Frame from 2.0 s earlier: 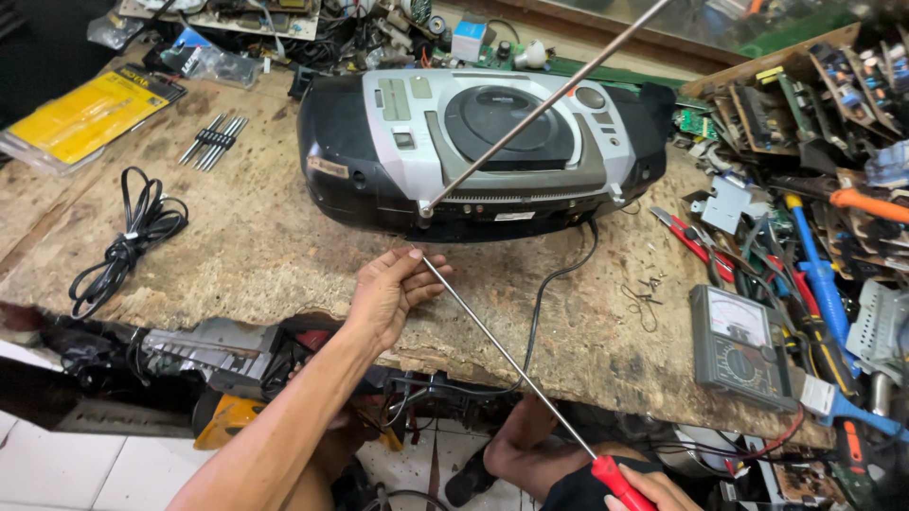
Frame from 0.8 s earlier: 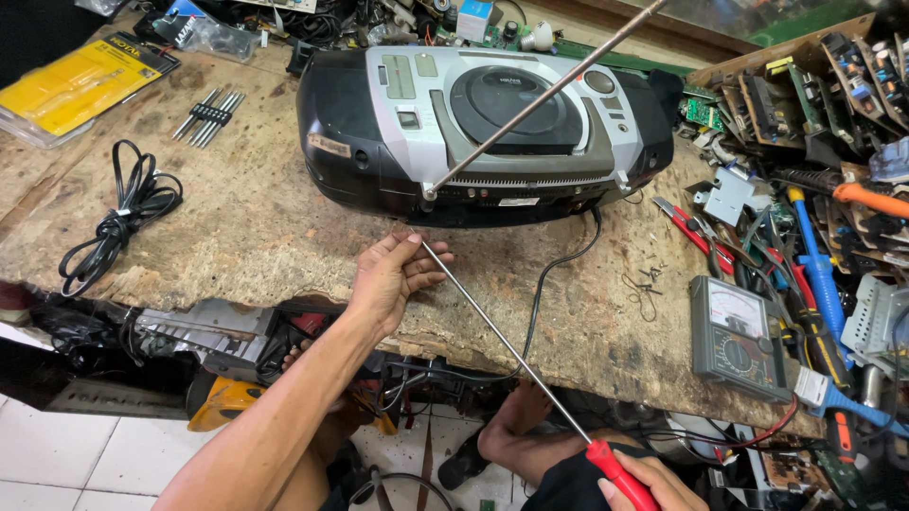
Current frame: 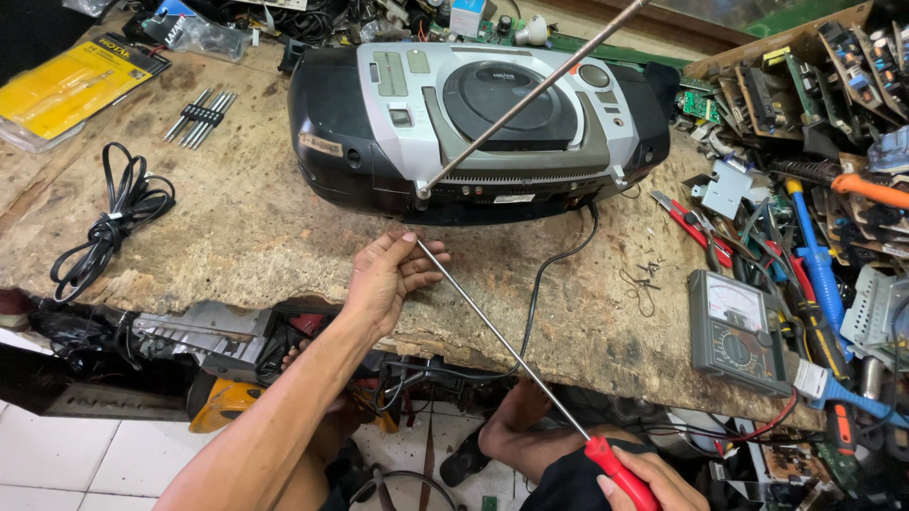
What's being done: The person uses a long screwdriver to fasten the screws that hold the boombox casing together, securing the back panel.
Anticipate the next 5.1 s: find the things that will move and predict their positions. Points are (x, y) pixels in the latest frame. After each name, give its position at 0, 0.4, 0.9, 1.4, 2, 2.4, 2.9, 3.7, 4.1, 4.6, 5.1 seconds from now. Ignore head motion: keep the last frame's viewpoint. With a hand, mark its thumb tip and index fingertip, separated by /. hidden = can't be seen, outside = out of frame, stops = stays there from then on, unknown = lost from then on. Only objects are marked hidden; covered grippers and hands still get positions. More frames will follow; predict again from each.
long red-handled screwdriver: (531, 373) (534, 375) (545, 382) (553, 381) (556, 384) (580, 385) (592, 400) (547, 423) (548, 429) (645, 448) (582, 409)
left hand: (416, 235)/(417, 239) (417, 236)/(421, 238) (424, 238)/(433, 237) (405, 313)/(411, 307) (375, 441)/(340, 393) (431, 493)/(433, 478) unknown
right hand: (600, 477)/(606, 449) (602, 474)/(610, 447) (609, 477)/(624, 454) (636, 496)/(646, 473) (633, 507)/(644, 485) outside/(660, 499) outside outside outside outside outside

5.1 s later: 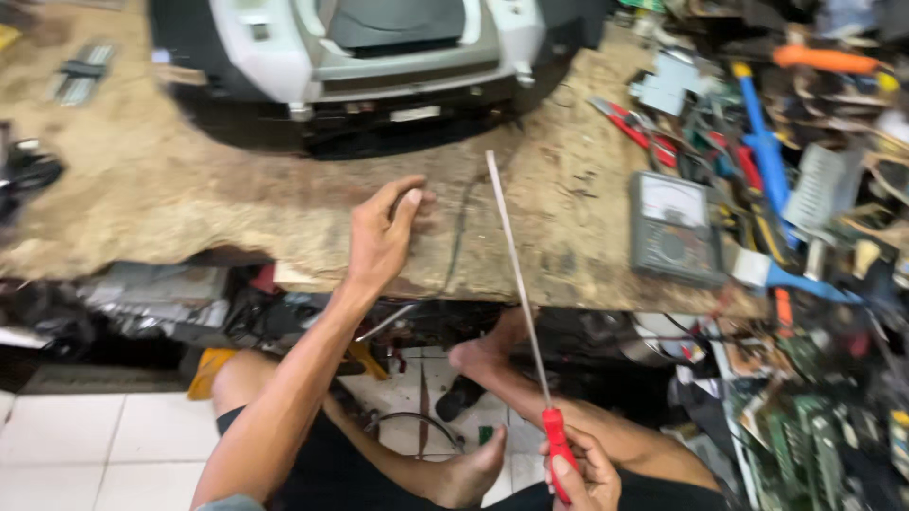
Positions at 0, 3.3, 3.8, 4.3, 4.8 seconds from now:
long red-handled screwdriver: (530, 326) (393, 259) (370, 249) (371, 252) (418, 273)
black and silver boombox: (372, 54) (372, 54) (372, 54) (372, 54) (362, 73)
left hand: (417, 194)/(427, 183) (305, 110)/outside (314, 153)/(279, 26) outside outside/(205, 26)
right hand: (553, 455)/(557, 425) (427, 372)/(436, 326) (386, 331)/(396, 291) (379, 329)/(392, 286) (462, 323)/(443, 305)

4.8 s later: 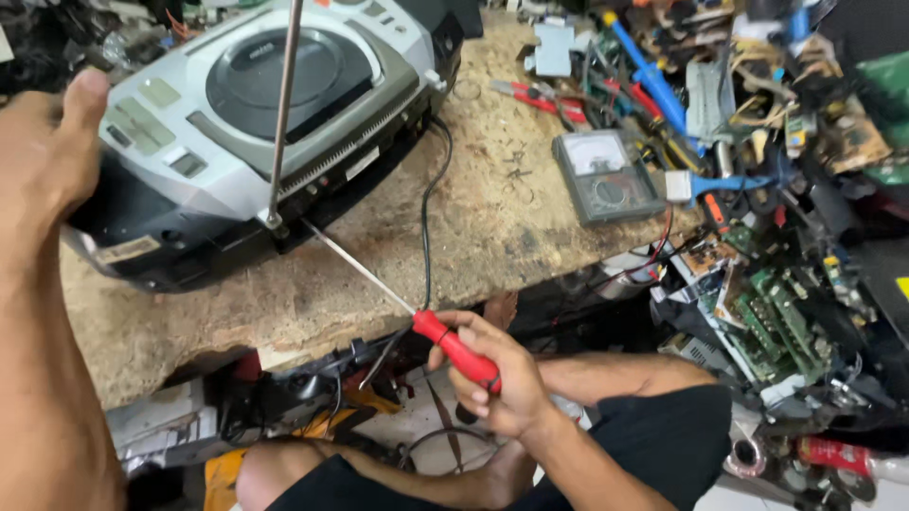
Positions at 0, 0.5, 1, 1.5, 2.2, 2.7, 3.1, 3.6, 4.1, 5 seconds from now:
black and silver boombox: (270, 131) (275, 137) (270, 126) (279, 129) (292, 129) (281, 125) (258, 154) stops
left hand: (96, 71)/(89, 138) (136, 76)/(111, 120) (128, 77)/(110, 129) (131, 79)/(106, 100) (121, 75)/(112, 100) (104, 67)/(112, 107) (247, 283)/(256, 285) (329, 252)/(345, 246) (322, 242)/(340, 233) (328, 241)/(333, 223)
right hand: (460, 333)/(436, 323) (433, 357)/(417, 321) (429, 356)/(421, 316) (461, 356)/(461, 323) (472, 362)/(468, 336) (479, 359)/(467, 334) (461, 367)/(455, 349) (442, 327)/(410, 321) (387, 300)/(380, 322) (375, 296)/(380, 304)

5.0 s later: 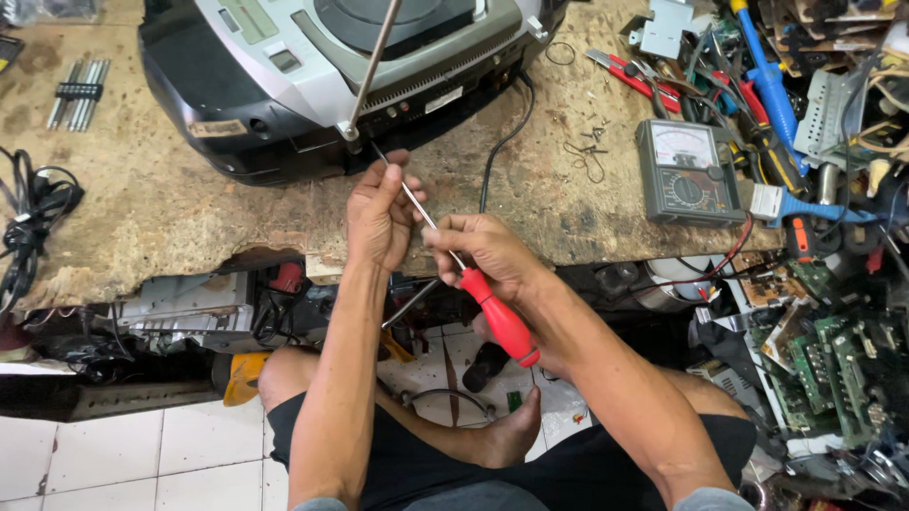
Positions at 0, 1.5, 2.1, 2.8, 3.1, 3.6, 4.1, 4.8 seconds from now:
long red-handled screwdriver: (453, 254) (456, 256) (483, 273) (552, 337) (614, 326) (588, 188) (583, 175) (583, 175)
black and silver boombox: (348, 68) (348, 68) (348, 68) (348, 68) (348, 68) (348, 68) (363, 54) (374, 59)
left hand: (395, 170)/(403, 154) (396, 176)/(395, 145) (388, 176)/(394, 145) (453, 150)/(459, 153) (551, 144)/(560, 114) (222, 178)/(193, 158) (162, 86)/(138, 71) (169, 76)/(143, 62)
right hand: (427, 232)/(430, 241) (429, 227)/(430, 234) (465, 251)/(466, 260) (549, 353)/(554, 361) (606, 330)/(607, 340) (593, 201)/(589, 171) (601, 41)/(599, 58) outside

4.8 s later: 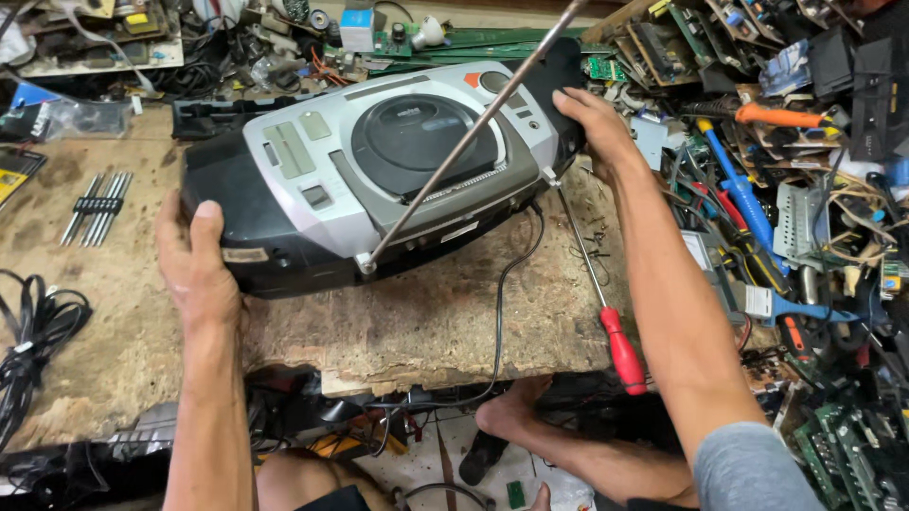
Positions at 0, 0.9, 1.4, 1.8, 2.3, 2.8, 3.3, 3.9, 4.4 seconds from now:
black and silver boombox: (386, 173) (391, 168) (387, 166) (368, 179) (382, 171) (385, 174) (379, 176) (380, 172) (373, 178)
left hand: (205, 210)/(175, 192) (210, 202)/(178, 191) (189, 212)/(161, 194) (193, 220)/(173, 209) (197, 217)/(178, 191) (191, 218)/(186, 188) (252, 255)/(181, 196) (176, 173)/(170, 159) (177, 155)/(215, 171)
right hand: (554, 97)/(560, 91) (542, 90)/(541, 85) (546, 87)/(538, 88) (553, 96)/(541, 88) (552, 94)/(534, 92) (553, 94)/(538, 80) (556, 94)/(543, 85) (551, 94)/(544, 102) (535, 71)/(528, 99)

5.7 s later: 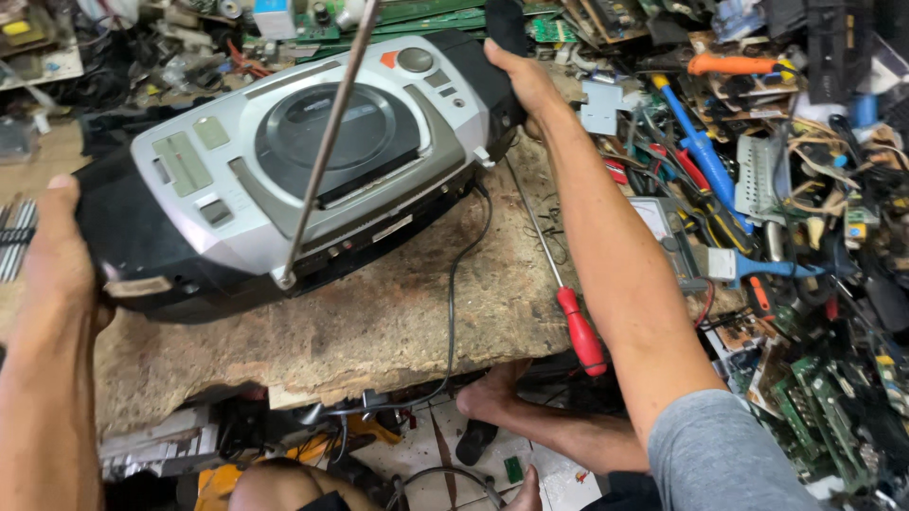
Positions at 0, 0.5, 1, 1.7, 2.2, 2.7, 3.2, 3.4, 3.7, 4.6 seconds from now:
black and silver boombox: (298, 173) (327, 170) (329, 166) (309, 170) (305, 176) (298, 174) (297, 174) (298, 178) (298, 178) (316, 172)
left hand: (59, 177)/(106, 214) (58, 179)/(113, 177) (60, 180)/(110, 182) (65, 171)/(109, 183) (62, 177)/(107, 180) (57, 174)/(104, 180) (65, 177)/(104, 186) (63, 179)/(95, 192) (62, 177)/(111, 184) (70, 174)/(120, 186)
right hand: (483, 45)/(477, 68) (490, 43)/(482, 61) (493, 40)/(484, 60) (492, 44)/(478, 61) (486, 48)/(475, 63) (494, 58)/(503, 8) (497, 78)/(483, 66) (497, 80)/(483, 69) (497, 79)/(484, 68) (567, 352)/(596, 298)

